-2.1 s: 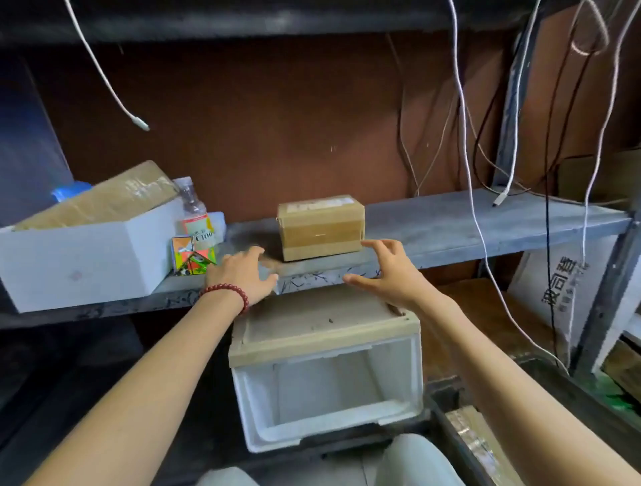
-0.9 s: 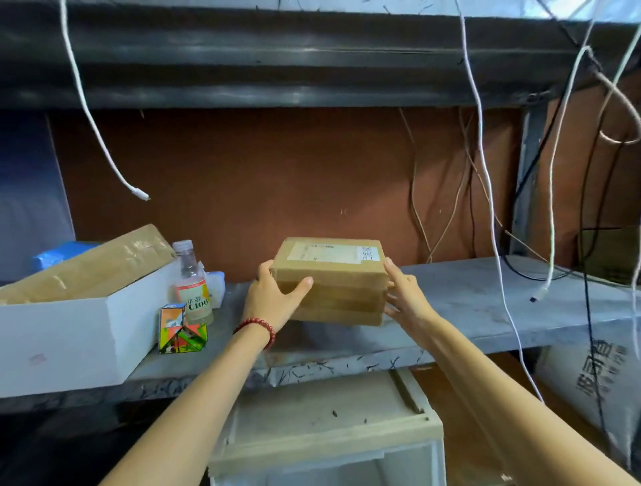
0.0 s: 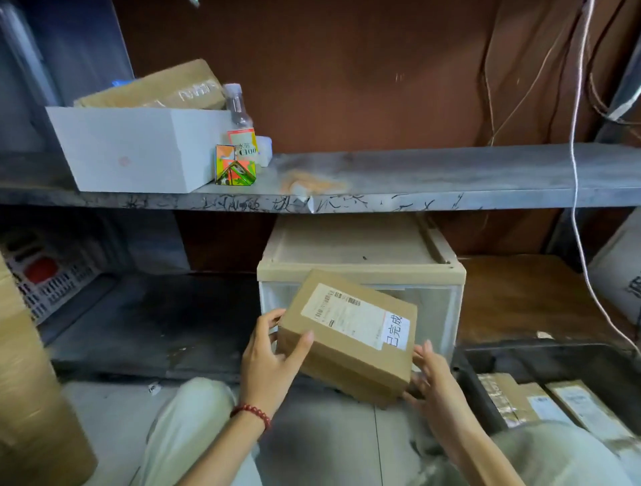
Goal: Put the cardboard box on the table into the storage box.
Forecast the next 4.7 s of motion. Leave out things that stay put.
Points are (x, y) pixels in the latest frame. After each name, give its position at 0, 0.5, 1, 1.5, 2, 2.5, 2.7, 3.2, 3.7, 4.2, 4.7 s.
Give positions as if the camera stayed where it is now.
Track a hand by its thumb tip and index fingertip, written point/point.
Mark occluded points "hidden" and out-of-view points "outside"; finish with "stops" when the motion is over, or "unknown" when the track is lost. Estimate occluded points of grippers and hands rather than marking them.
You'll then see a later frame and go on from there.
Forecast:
small brown cardboard box with white label: (349, 336) (330, 369) (337, 362) (339, 356) (338, 358) (348, 389) (366, 359) (503, 335) (620, 433) (639, 443) (614, 423)
left hand: (312, 333)/(290, 311) (290, 371)/(280, 342) (286, 340)/(276, 359) (289, 340)/(282, 348) (280, 330)/(289, 347) (319, 365)/(300, 352) (346, 362)/(316, 329) (487, 335)/(444, 295) (611, 408)/(567, 361) (617, 408)/(584, 356) (591, 384)/(578, 353)
right hand: (421, 341)/(401, 340) (394, 362)/(384, 365) (405, 371)/(395, 378) (394, 393)/(391, 378) (403, 382)/(391, 379) (414, 367)/(407, 364) (440, 355)/(432, 339) (613, 348)/(617, 339) outside outside (638, 444)/outside

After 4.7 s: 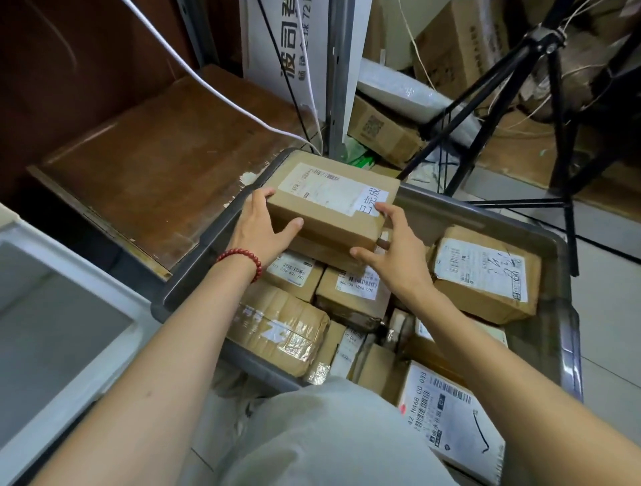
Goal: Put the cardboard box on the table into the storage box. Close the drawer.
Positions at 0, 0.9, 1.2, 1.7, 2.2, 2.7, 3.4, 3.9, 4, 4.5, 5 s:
small brown cardboard box with white label: (330, 208) (329, 191) stops
left hand: (298, 216)/(273, 187) (75, 357)/(30, 292) outside outside outside outside outside outside outside outside outside
right hand: (353, 250)/(375, 203) (191, 334)/(196, 231) outside outside outside outside outside outside outside outside outside

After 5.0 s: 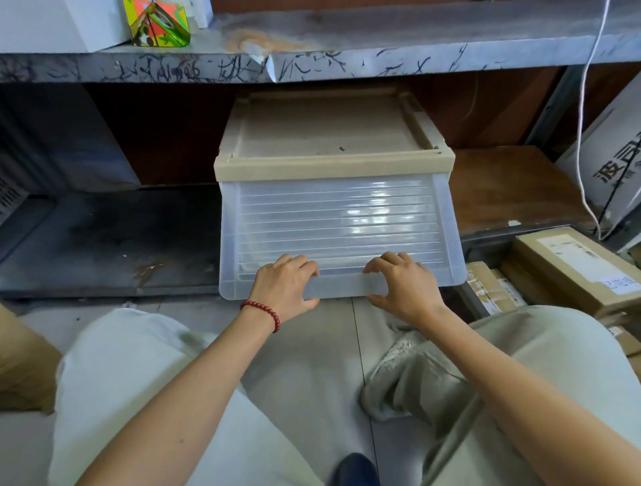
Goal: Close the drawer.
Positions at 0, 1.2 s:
translucent ribbed plastic drawer door: (340, 236) (339, 218)
left hand: (323, 291)/(319, 267) (308, 282)/(306, 262)
right hand: (365, 292)/(363, 265) (352, 301)/(355, 265)

